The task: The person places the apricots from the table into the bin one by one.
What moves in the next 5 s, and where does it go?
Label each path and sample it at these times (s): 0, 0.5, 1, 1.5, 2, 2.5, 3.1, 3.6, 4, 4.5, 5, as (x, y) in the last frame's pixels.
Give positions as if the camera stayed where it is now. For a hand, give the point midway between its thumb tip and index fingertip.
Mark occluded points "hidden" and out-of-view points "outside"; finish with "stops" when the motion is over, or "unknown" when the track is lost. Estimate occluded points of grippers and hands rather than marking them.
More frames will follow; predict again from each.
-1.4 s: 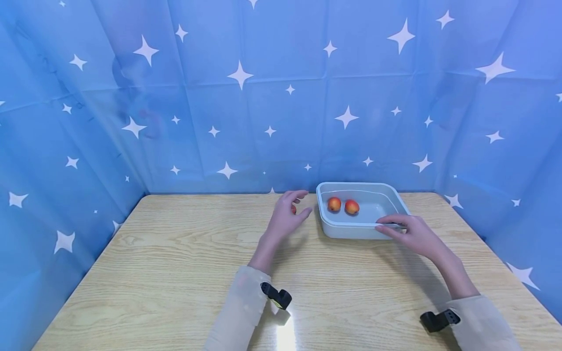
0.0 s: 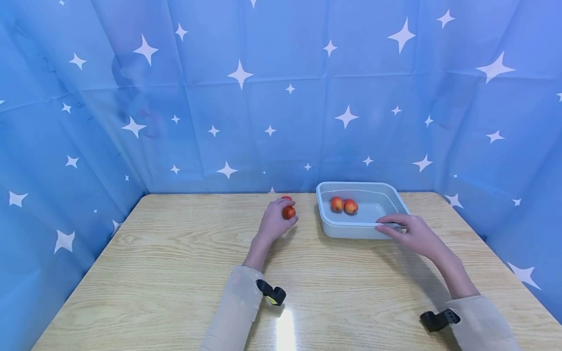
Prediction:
red-orange apricot: (288, 212) (289, 214) (290, 213) (294, 207) (304, 200) (313, 199) (326, 203) (333, 205) (373, 209) stops
left hand: (302, 211) (300, 214) (301, 212) (305, 206) (316, 200) (326, 199) (340, 202) (348, 206) (349, 205) (344, 203) (328, 197)

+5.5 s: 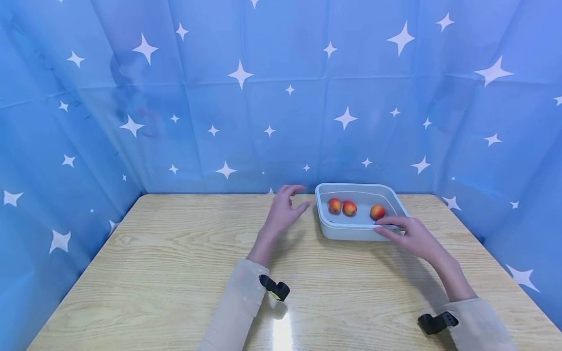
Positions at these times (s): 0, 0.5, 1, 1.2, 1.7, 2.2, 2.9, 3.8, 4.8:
red-orange apricot: (285, 204) (285, 204) (285, 204) (285, 205) (284, 210) (284, 207) (293, 200) (314, 201) (334, 208)
left hand: (315, 196) (304, 200) (300, 204) (299, 206) (296, 209) (296, 207) (304, 199) (326, 200) (346, 210)

